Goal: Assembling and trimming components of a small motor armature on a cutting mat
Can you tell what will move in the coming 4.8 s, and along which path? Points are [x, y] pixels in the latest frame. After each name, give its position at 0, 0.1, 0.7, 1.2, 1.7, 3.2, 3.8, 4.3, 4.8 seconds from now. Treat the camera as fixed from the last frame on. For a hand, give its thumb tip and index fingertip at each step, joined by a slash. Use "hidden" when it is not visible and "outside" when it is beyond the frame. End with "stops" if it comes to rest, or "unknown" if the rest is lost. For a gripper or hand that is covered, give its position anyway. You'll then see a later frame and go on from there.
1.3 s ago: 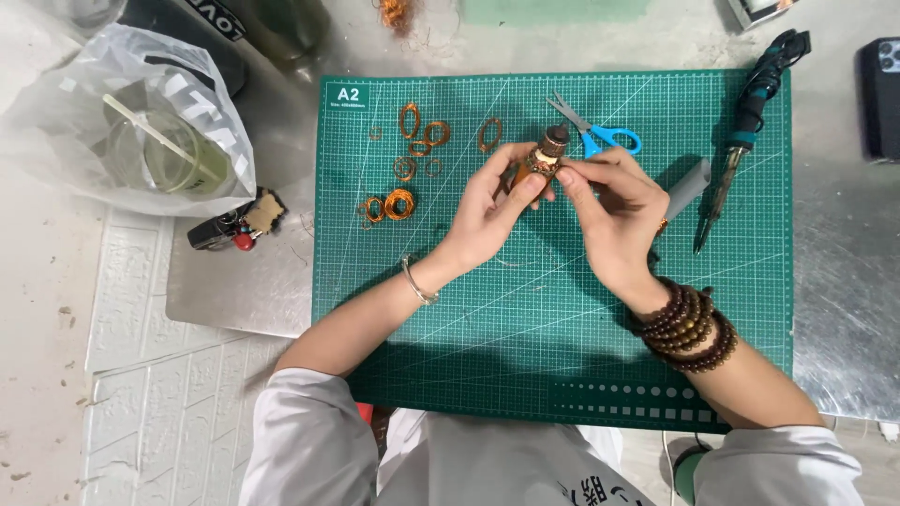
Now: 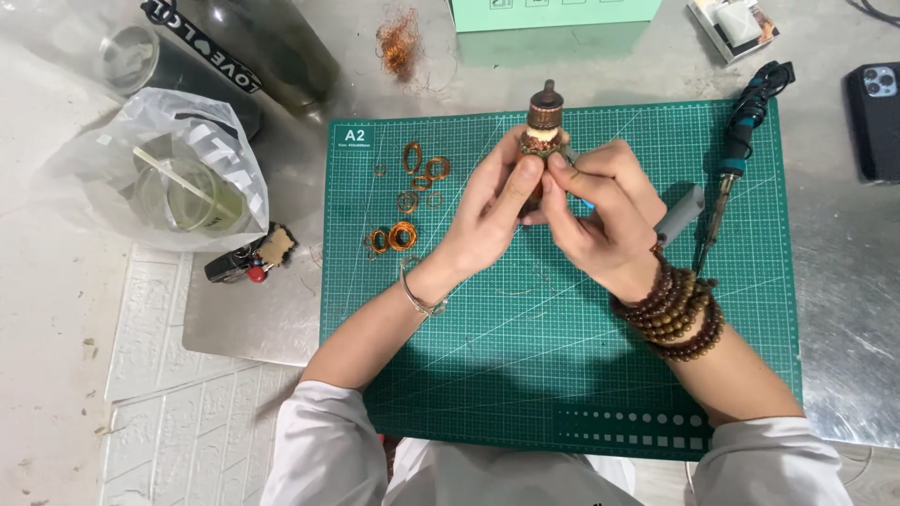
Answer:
copper-wound motor armature: [540, 152] [541, 152] [543, 165] [550, 173] [542, 165] [530, 155] [532, 160] [541, 166] [544, 170]
left hand: [535, 166]/[566, 142] [532, 162]/[568, 141] [521, 163]/[574, 162] [533, 170]/[578, 172] [536, 172]/[580, 152] [523, 162]/[561, 138] [520, 162]/[568, 149] [530, 168]/[573, 159] [533, 170]/[574, 169]
right hand: [550, 168]/[550, 158] [546, 165]/[548, 159] [570, 173]/[580, 158] [576, 173]/[578, 160] [567, 164]/[575, 149] [537, 190]/[543, 167] [564, 165]/[570, 157] [571, 162]/[574, 150] [572, 166]/[575, 153]

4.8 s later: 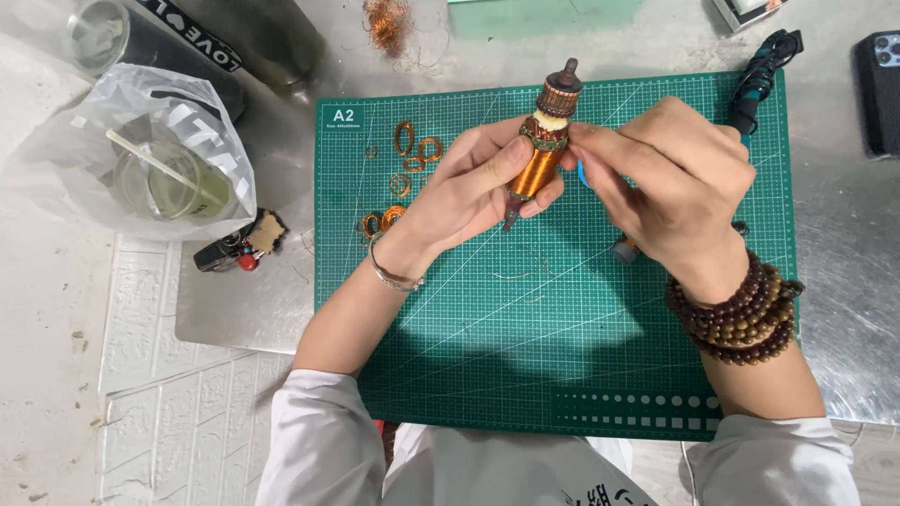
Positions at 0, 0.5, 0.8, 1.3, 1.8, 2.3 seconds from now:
copper-wound motor armature: [543, 148] [547, 152] [547, 152] [551, 160] [557, 163] [538, 139]
left hand: [531, 148]/[574, 146] [534, 150]/[580, 154] [533, 149]/[581, 155] [543, 164]/[584, 166] [546, 172]/[580, 156] [528, 144]/[562, 128]
right hand: [573, 143]/[576, 129] [575, 147]/[581, 134] [575, 149]/[582, 133] [581, 156]/[597, 132] [587, 161]/[603, 135] [561, 141]/[574, 129]

